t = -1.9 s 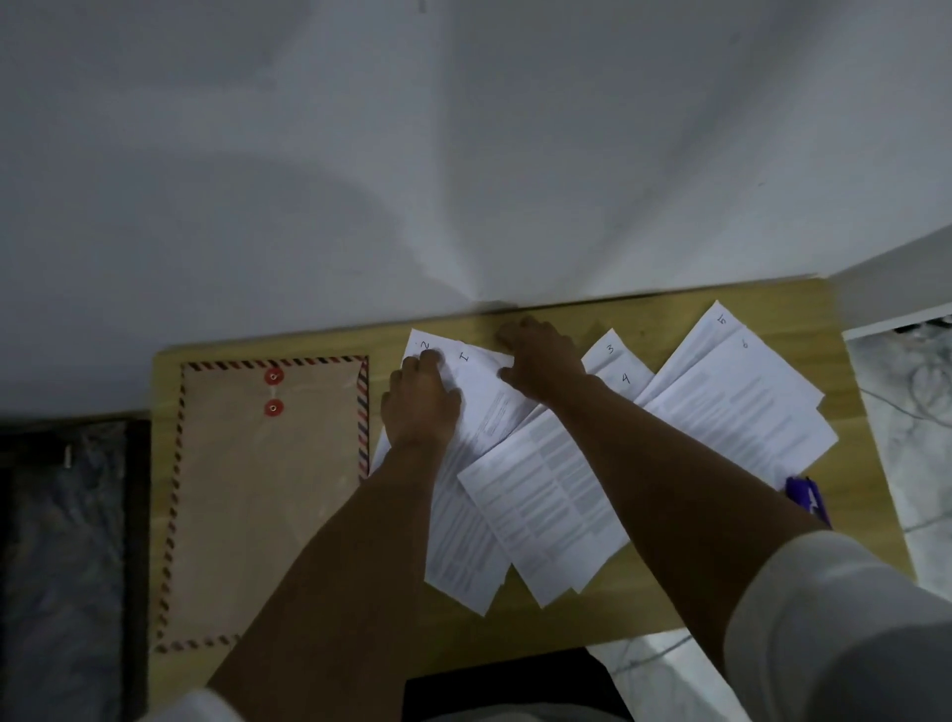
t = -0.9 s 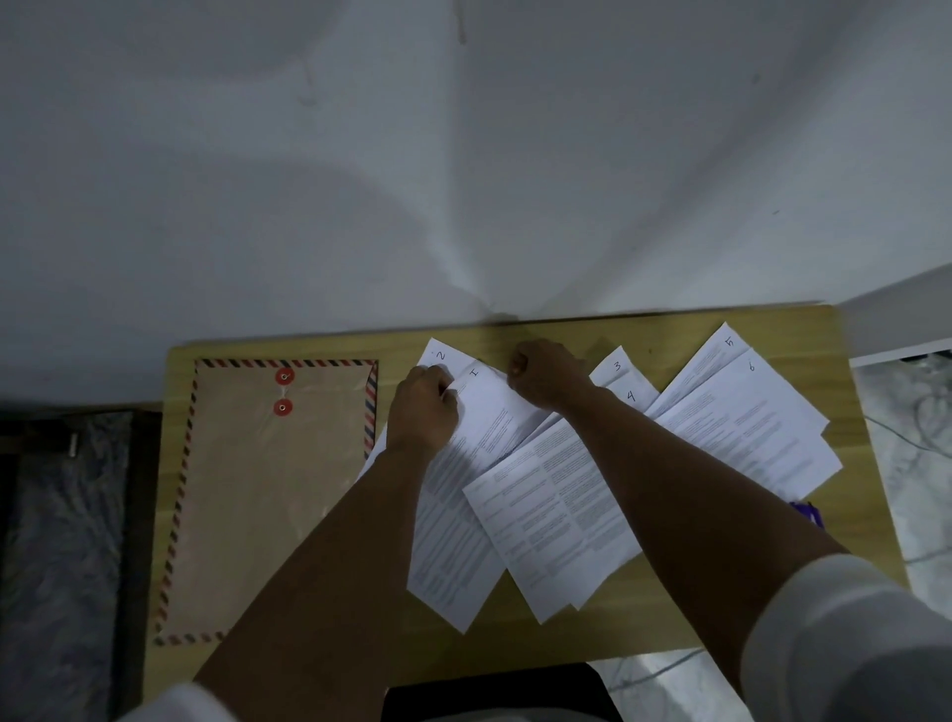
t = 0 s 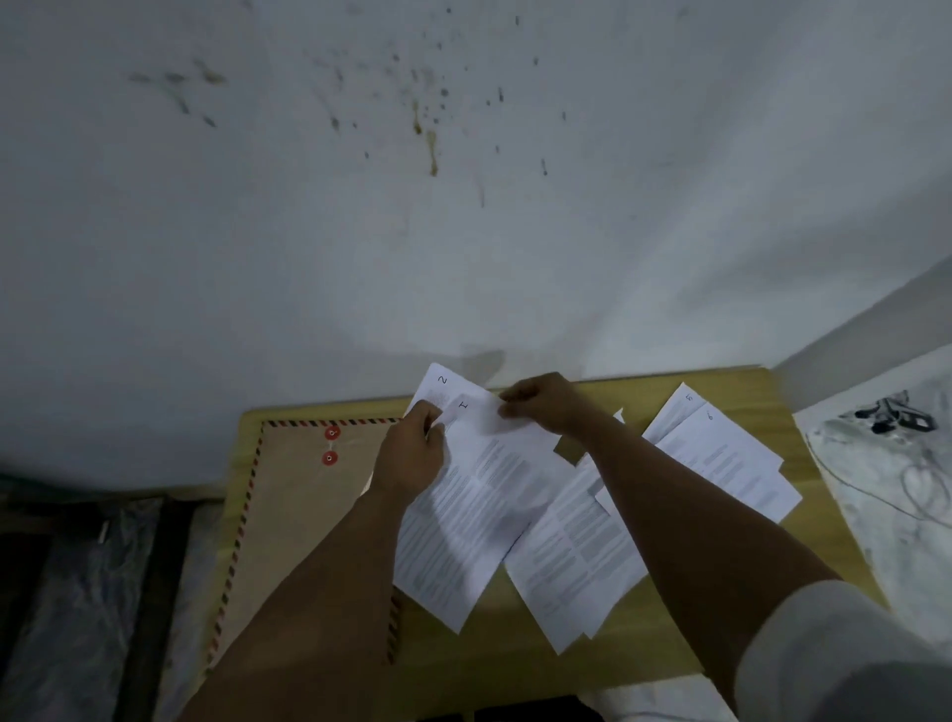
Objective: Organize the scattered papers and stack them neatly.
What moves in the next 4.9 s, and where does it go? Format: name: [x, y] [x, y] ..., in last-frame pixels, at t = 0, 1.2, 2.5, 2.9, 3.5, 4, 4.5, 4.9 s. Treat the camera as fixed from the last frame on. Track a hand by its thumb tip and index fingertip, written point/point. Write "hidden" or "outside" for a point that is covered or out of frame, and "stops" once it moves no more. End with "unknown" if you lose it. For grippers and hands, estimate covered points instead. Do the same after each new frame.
printed sheet numbered 1: [470, 506] [502, 502] [699, 456] [593, 496] [476, 477] [468, 479] [469, 439] [540, 458]
printed sheet numbered 3: [562, 499] [562, 499] hidden hidden [569, 449] [564, 456] [581, 405] [808, 376]
left hand: [435, 427]/[440, 433] [461, 342]/[455, 349] [652, 317]/[668, 303] [553, 398]/[560, 338] [461, 415]/[473, 389] [454, 418]/[469, 398] [445, 384]/[464, 359] [513, 353]/[532, 285]
right hand: [506, 418]/[505, 408] [634, 345]/[607, 343] [826, 302]/[818, 264] [672, 369]/[663, 345] [590, 429]/[604, 403] [594, 417]/[595, 414] [631, 342]/[624, 339] [855, 213]/[851, 174]

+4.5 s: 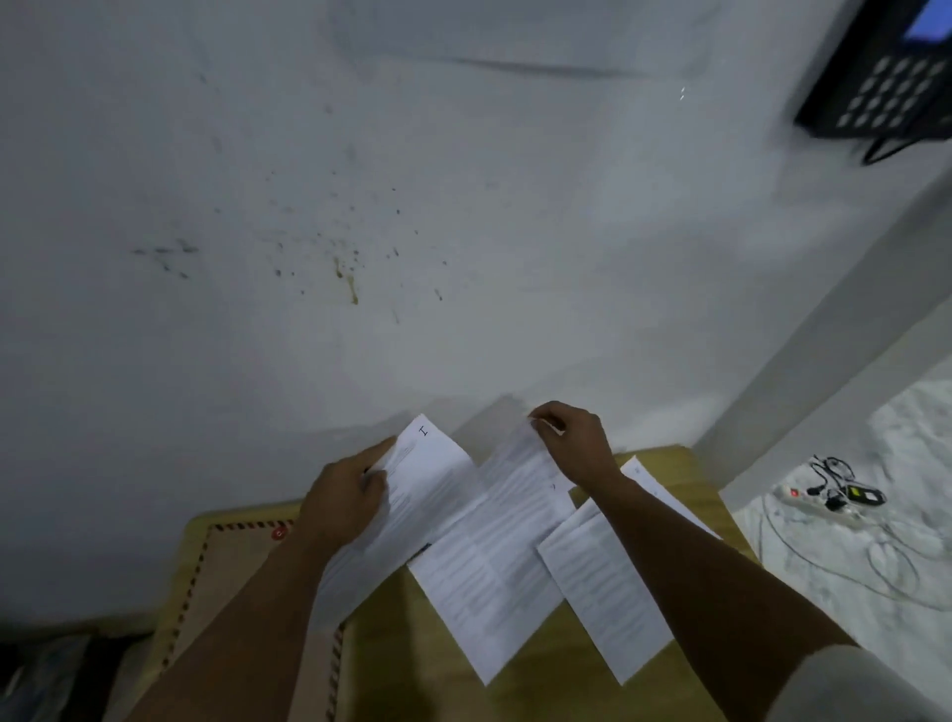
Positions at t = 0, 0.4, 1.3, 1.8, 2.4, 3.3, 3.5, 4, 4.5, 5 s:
printed sheet numbered 1: [399, 521] [437, 521] [701, 633] [697, 598] [702, 541] [622, 550] [566, 526] [476, 546] [415, 572] [386, 553]
printed sheet numbered 3: [503, 484] [601, 425] [915, 480] hidden hidden hidden hidden hidden hidden hidden
printed sheet numbered 4: [498, 581] [498, 581] [498, 581] [498, 581] [498, 581] [498, 581] [498, 581] [498, 581] [505, 572] [486, 544]
left hand: [377, 470]/[394, 447] [406, 431]/[419, 379] [653, 467]/[719, 401] [689, 455]/[726, 400] [648, 382]/[639, 389] [574, 409]/[579, 344] [516, 414]/[536, 357] [434, 469]/[447, 433] [389, 515]/[407, 484] [368, 504]/[384, 472]
right hand: [538, 424]/[532, 423] [625, 320]/[617, 296] [816, 316]/[801, 313] [836, 349]/[822, 358] [798, 351]/[785, 308] [695, 362]/[681, 316] [633, 379]/[616, 338] [517, 437]/[511, 416] [521, 515]/[543, 476] [523, 468]/[523, 474]

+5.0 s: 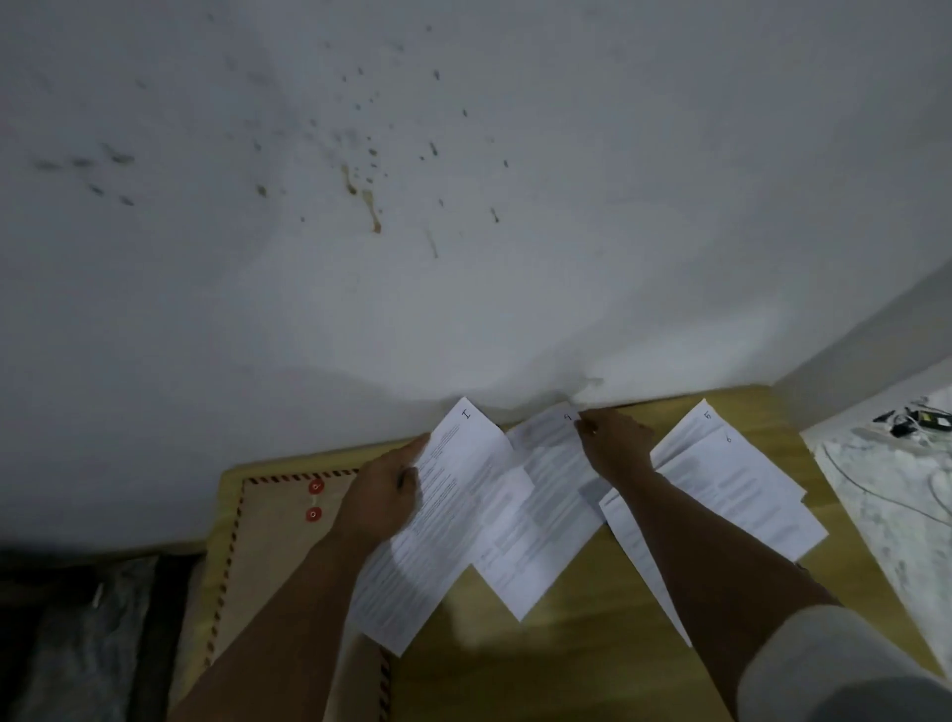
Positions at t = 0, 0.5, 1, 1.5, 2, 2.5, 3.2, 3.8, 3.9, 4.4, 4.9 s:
printed sheet numbered 1: [433, 521] [451, 513] [702, 596] [863, 632] [880, 623] [829, 566] [709, 476] [691, 528] [681, 527] [623, 476] [619, 471]
printed sheet numbered 4: [543, 509] [691, 468] hidden hidden hidden hidden hidden hidden hidden hidden hidden
left hand: [409, 468]/[424, 431] [422, 438]/[424, 378] [660, 471]/[675, 371] [884, 506]/[931, 383] [829, 413]/[842, 333] [780, 376]/[774, 326] [656, 377]/[693, 299] [672, 426]/[705, 382] [665, 430]/[693, 391] [607, 418]/[621, 389] [601, 414]/[616, 383]
right hand: [582, 420]/[580, 425] [662, 296]/[643, 262] [914, 278]/[892, 311] outside outside outside [860, 305]/[824, 248] [792, 413]/[778, 380] [771, 419]/[760, 391] [700, 422]/[722, 403] [697, 416]/[701, 393]

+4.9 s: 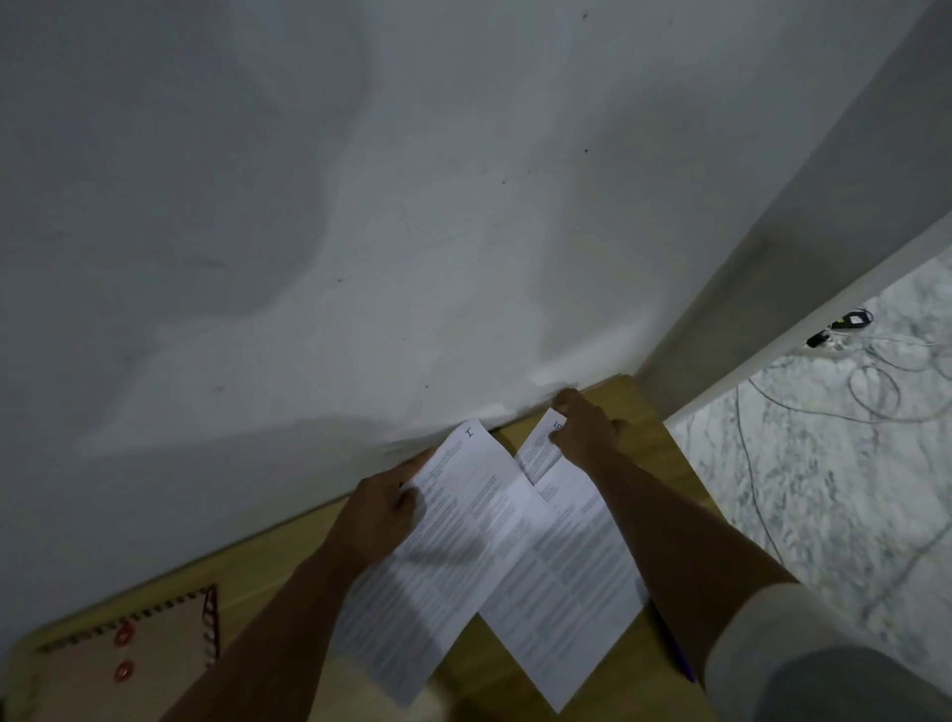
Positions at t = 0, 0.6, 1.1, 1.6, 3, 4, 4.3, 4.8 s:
printed sheet numbered 1: [439, 555] [343, 636] outside outside [506, 624] [448, 619] [363, 719] outside
printed sheet numbered 5: [541, 445] [528, 462] [495, 711] hidden hidden hidden hidden hidden
printed sheet numbered 6: [565, 581] [565, 581] [565, 581] [565, 581] [623, 588] [580, 524] [559, 562] hidden
left hand: [413, 487]/[429, 443] [312, 547]/[338, 489] outside outside [441, 529]/[468, 472] [383, 540]/[397, 478] [294, 595]/[305, 535] outside
right hand: [551, 436]/[553, 407] [552, 395]/[545, 380] [233, 589]/[182, 539] unknown

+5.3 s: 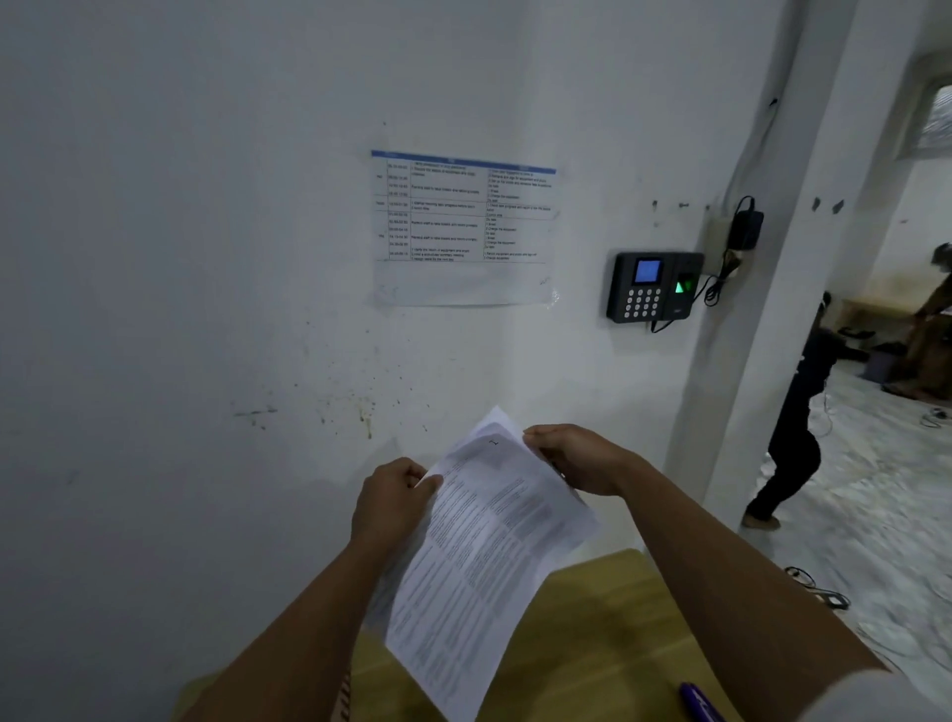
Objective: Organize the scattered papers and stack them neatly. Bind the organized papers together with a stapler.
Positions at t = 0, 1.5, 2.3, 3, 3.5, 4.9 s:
printed sheet numbered 1: [479, 558] [525, 523] [551, 605] [575, 604] [557, 698] [590, 586]
purple stapler: [701, 706] [701, 706] [701, 706] [701, 706] [699, 699] [667, 481]
left hand: [436, 478]/[430, 488] [469, 489]/[475, 486] [502, 601]/[503, 592] [522, 558]/[525, 552] [521, 635]/[528, 632] [560, 497]/[583, 467]
right hand: [526, 441]/[531, 459] [574, 494]/[575, 477] [585, 608]/[584, 599] [630, 570]/[623, 576] [690, 696]/[703, 696] [653, 470]/[642, 473]

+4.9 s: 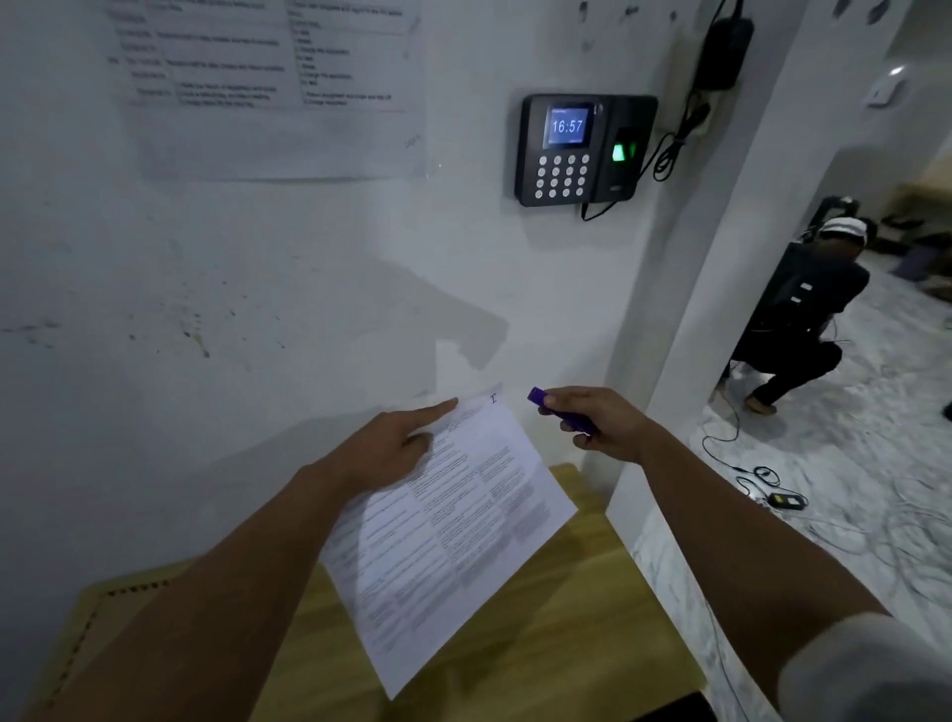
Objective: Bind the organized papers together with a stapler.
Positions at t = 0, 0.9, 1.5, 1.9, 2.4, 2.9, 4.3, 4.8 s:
printed sheet numbered 1: [442, 533] [476, 557] [473, 561] [479, 567] [488, 559] [488, 560] [471, 581] [453, 613]
purple stapler: [564, 412] [573, 421] [573, 424] [578, 434] [593, 433] [596, 432] [576, 628] [576, 628]
left hand: [425, 431]/[457, 396] [466, 445]/[504, 415] [461, 445]/[498, 419] [469, 449]/[506, 424] [482, 445]/[512, 429] [484, 441]/[514, 426] [450, 479]/[465, 464] [463, 509]/[475, 494]
right hand: [547, 401]/[541, 401] [559, 419]/[548, 415] [558, 421]/[548, 422] [562, 430]/[553, 430] [568, 423]/[561, 432] [566, 426]/[566, 428] [622, 562]/[671, 592] [570, 573]/[601, 598]

